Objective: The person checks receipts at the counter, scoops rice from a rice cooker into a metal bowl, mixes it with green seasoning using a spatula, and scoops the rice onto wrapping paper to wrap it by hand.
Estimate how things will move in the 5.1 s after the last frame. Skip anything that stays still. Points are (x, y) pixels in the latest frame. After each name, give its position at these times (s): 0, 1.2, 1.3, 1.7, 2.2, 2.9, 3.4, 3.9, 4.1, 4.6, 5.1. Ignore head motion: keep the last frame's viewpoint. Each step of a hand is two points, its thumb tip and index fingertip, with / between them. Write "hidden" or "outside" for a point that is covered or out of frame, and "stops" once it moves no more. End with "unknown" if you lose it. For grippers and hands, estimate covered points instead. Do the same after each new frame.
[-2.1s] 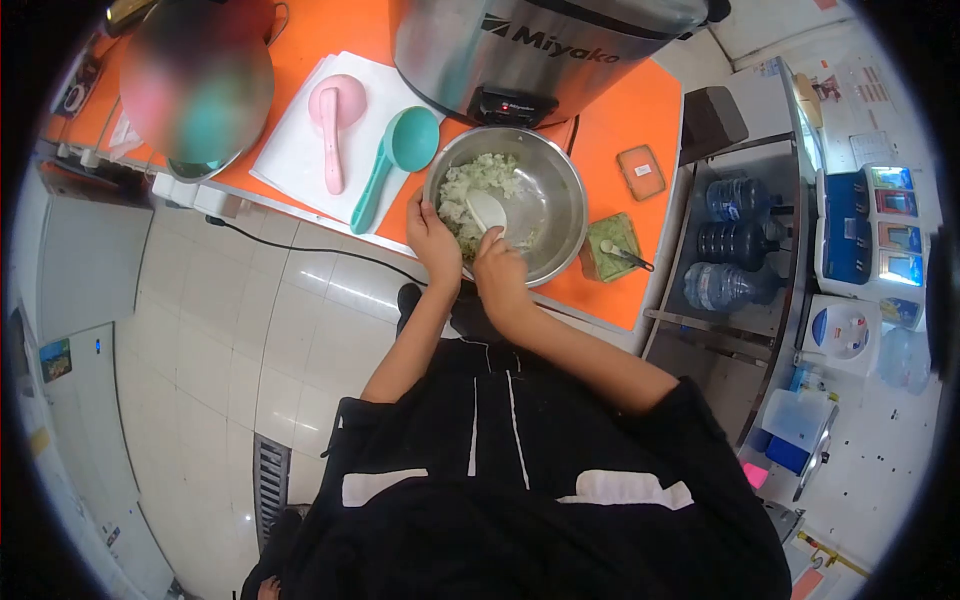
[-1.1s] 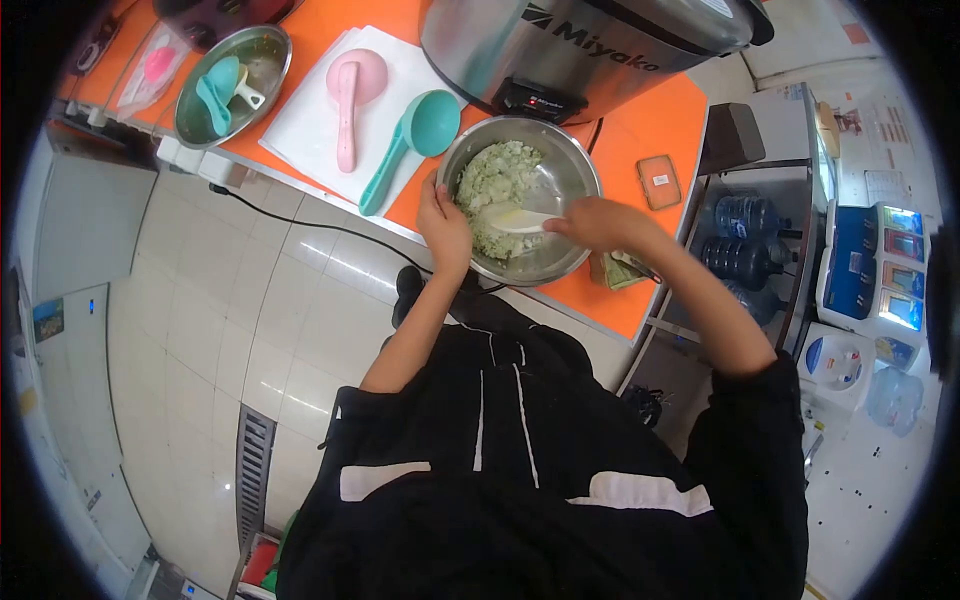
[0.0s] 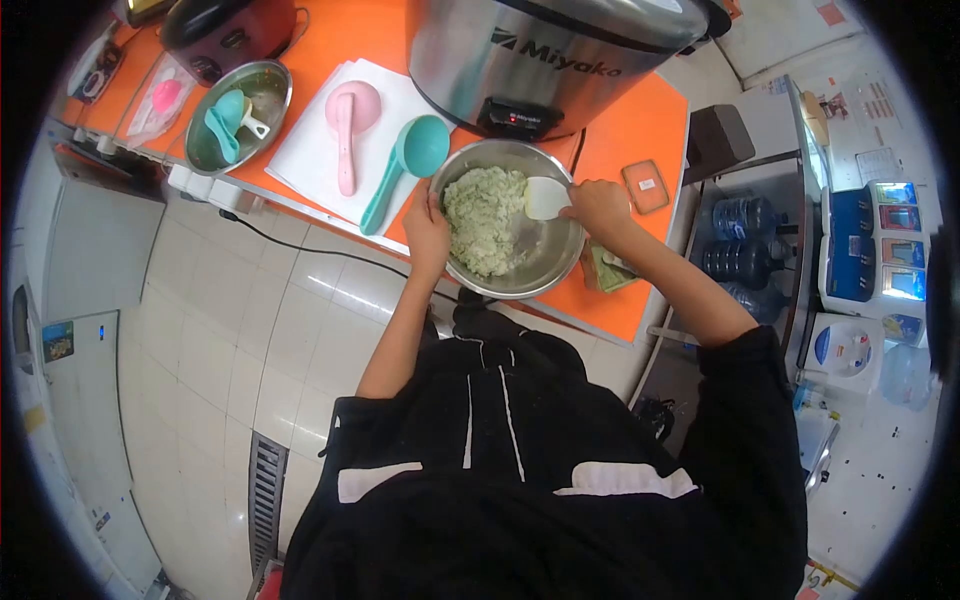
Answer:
white rice spatula: (549, 199) (486, 195) (490, 224) (550, 198) (500, 231) (493, 247) (516, 242) (529, 176) (517, 234) (522, 255) (595, 180)
left hand: (430, 193)/(430, 178) (432, 184)/(433, 171) (431, 183)/(432, 170) (433, 184)/(434, 174) (426, 190)/(434, 177) (430, 198)/(429, 184) (429, 200)/(432, 186) (425, 198)/(425, 182) (427, 198)/(426, 182) (431, 199)/(438, 185) (399, 200)/(382, 176)
right hand: (562, 214)/(580, 201) (496, 232)/(519, 226) (507, 247)/(531, 245) (564, 221)/(583, 210) (513, 246)/(527, 240) (516, 261)/(533, 269) (526, 247)/(539, 258) (532, 225)/(543, 231) (531, 249)/(547, 251) (525, 270)/(538, 263) (579, 213)/(588, 215)

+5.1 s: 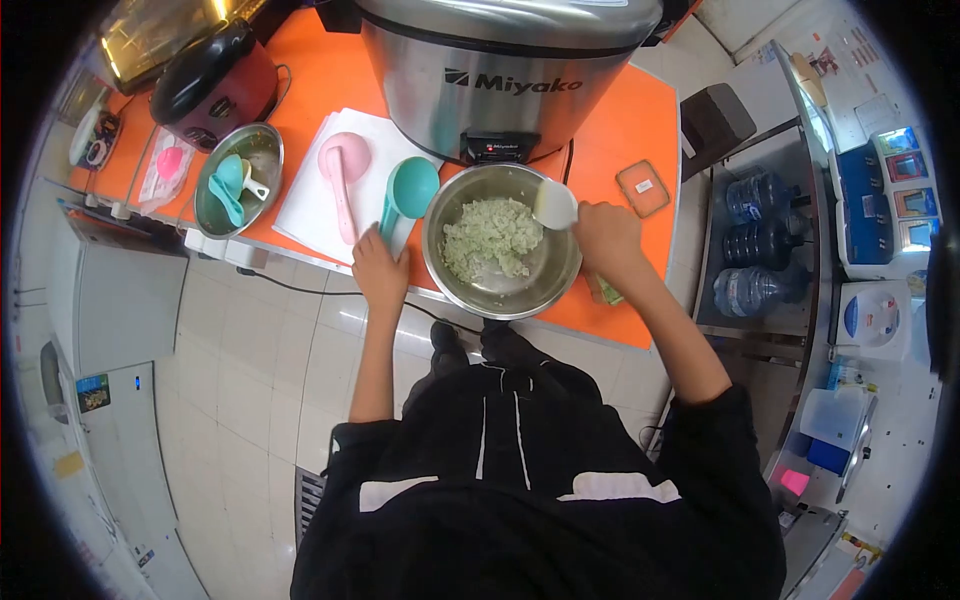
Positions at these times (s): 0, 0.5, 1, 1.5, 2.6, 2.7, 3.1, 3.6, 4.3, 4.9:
white rice spatula: (558, 207) (475, 236) (521, 197) (497, 223) (497, 223) (497, 223) (497, 223) (497, 223) (497, 223) (475, 240)
teal rice scoop: (406, 199) (391, 195) (383, 181) (543, 221) (491, 267) (492, 268) (518, 288) (498, 272) (481, 239) (444, 244)
green seasoned rice: (490, 237) (490, 237) (490, 237) (490, 237) (490, 237) (490, 237) (478, 287) (469, 247) (491, 200) (455, 217)
left hand: (395, 244)/(375, 224) (425, 235)/(416, 233) (417, 241)/(418, 235) (470, 270)/(464, 243) (430, 244)/(431, 227) (431, 242)/(434, 225) (433, 247)/(434, 228) (418, 240)/(424, 221) (478, 271)/(479, 278) (423, 278)/(420, 283)
right hand: (567, 233)/(578, 233) (505, 245)/(507, 249) (549, 195)/(557, 181) (569, 226)/(561, 235) (502, 249)/(518, 243) (495, 255)/(511, 241) (536, 277)/(546, 285) (500, 261)/(495, 292) (508, 239)/(504, 237) (506, 294)/(495, 310)

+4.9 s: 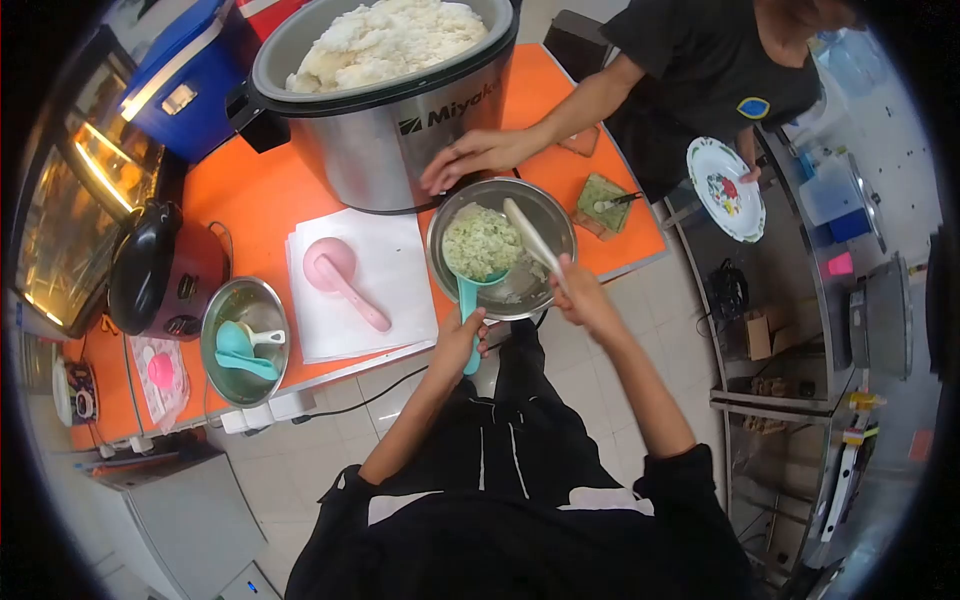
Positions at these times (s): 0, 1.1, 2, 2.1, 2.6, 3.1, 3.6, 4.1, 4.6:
white rice spatula: (533, 240) (557, 232) (529, 240) (506, 232) (474, 275) stops
teal rice scoop: (474, 274) (481, 277) (417, 282) (398, 288) (407, 307) (369, 260) (345, 283) (494, 247) (496, 248)
green seasoned rice: (480, 243) (515, 254) (414, 251) (384, 258) (372, 274) (330, 267) (312, 289) (287, 322) (287, 322)
left hand: (484, 309)/(483, 316) (478, 305)/(476, 311) (427, 316)/(426, 324) (410, 324)/(413, 330) (404, 334)/(420, 342) (362, 337)/(314, 312) (360, 341)/(307, 316) (335, 366)/(327, 338) (324, 354)/(329, 343)
right hand: (556, 276)/(553, 295) (572, 263)/(566, 283) (535, 264)/(551, 245) (502, 263)/(514, 236) (402, 297)/(391, 317) (374, 259)/(380, 259) (346, 304)/(356, 280) (482, 249)/(511, 234) (348, 347)/(339, 332)

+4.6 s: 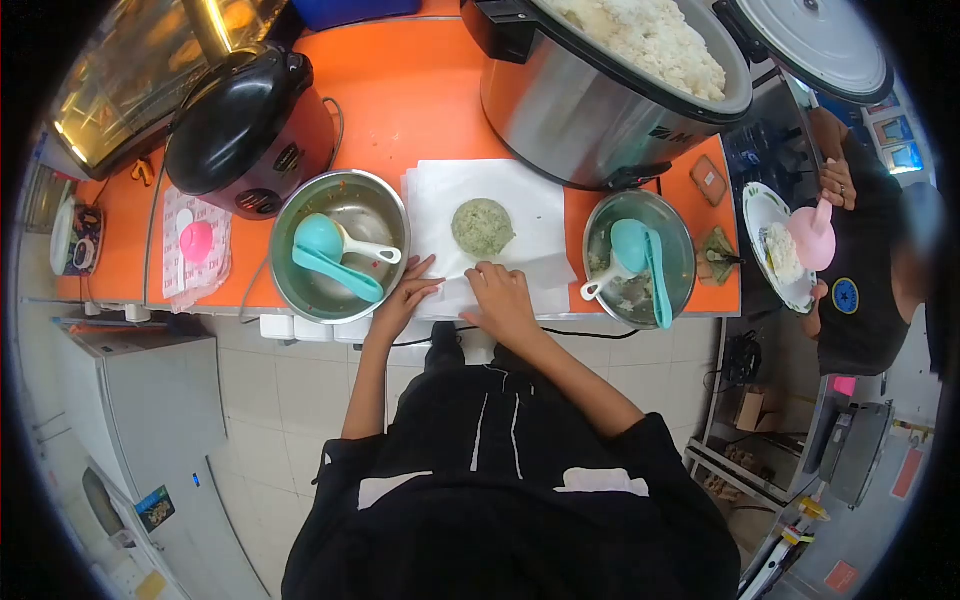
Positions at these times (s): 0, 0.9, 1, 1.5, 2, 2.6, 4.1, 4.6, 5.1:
white wrapping paper sheet: (485, 240) (486, 264) (486, 261) (485, 258) (484, 256) (483, 254) (486, 240) (489, 260) (489, 270)
left hand: (436, 291)/(443, 280) (421, 305)/(429, 289) (422, 307)/(435, 299) (423, 298)/(425, 280) (434, 301)/(425, 287) (495, 315)/(478, 273) (537, 285)/(491, 252) (530, 288)/(494, 252) (503, 300)/(486, 264)
right hand: (478, 295)/(476, 277) (557, 327)/(544, 310) (557, 316)/(545, 300) (547, 260)/(544, 264) (553, 251)/(547, 264) (548, 249)/(550, 249) (474, 217)/(470, 198) (487, 247)/(481, 242) (483, 275)/(483, 255)

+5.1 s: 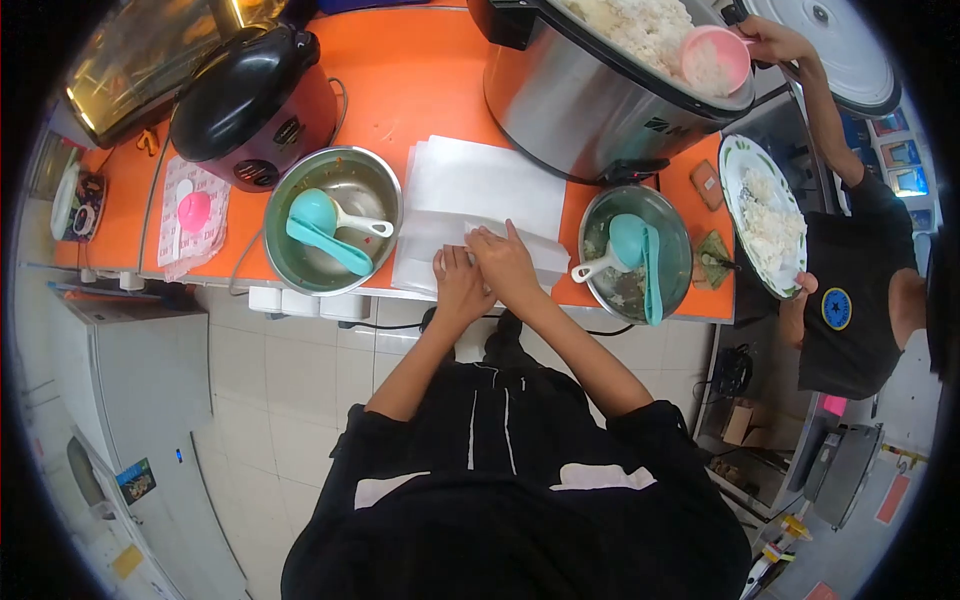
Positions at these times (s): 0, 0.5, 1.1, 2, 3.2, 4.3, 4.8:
white wrapping paper sheet: (480, 255) (473, 248) (478, 251) (481, 233) (490, 202) (489, 287) (477, 299)
left hand: (490, 285)/(476, 247) (463, 277)/(449, 234) (445, 269)/(446, 262) (455, 232)/(475, 211) (489, 250)/(450, 196) (505, 285)/(487, 264) (489, 297)/(472, 270)
right hand: (472, 256)/(472, 236) (477, 279)/(500, 245) (513, 265)/(511, 257) (511, 218)/(509, 215) (502, 199)/(509, 175) (684, 302)/(684, 302) (678, 324)/(666, 319)

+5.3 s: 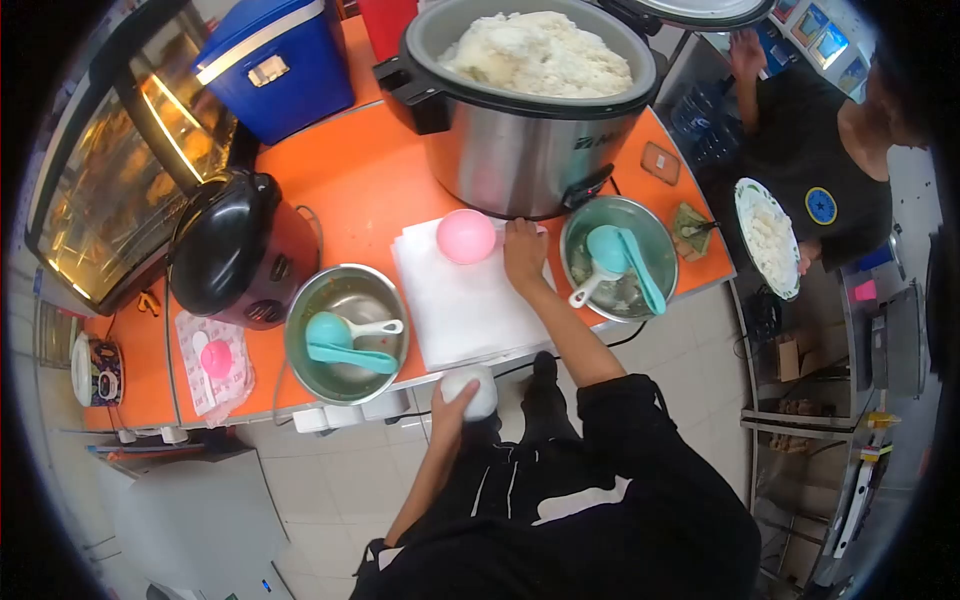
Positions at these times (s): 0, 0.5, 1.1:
pink rice scoop: (474, 235) (468, 281) (582, 352)
white wrapping paper sheet: (470, 391) (461, 378) (680, 448)
left hand: (476, 381)/(462, 370) (471, 372)/(453, 359) (684, 458)/(684, 435)
right hand: (512, 244)/(510, 226) (474, 303)/(474, 295) (704, 429)/(681, 419)

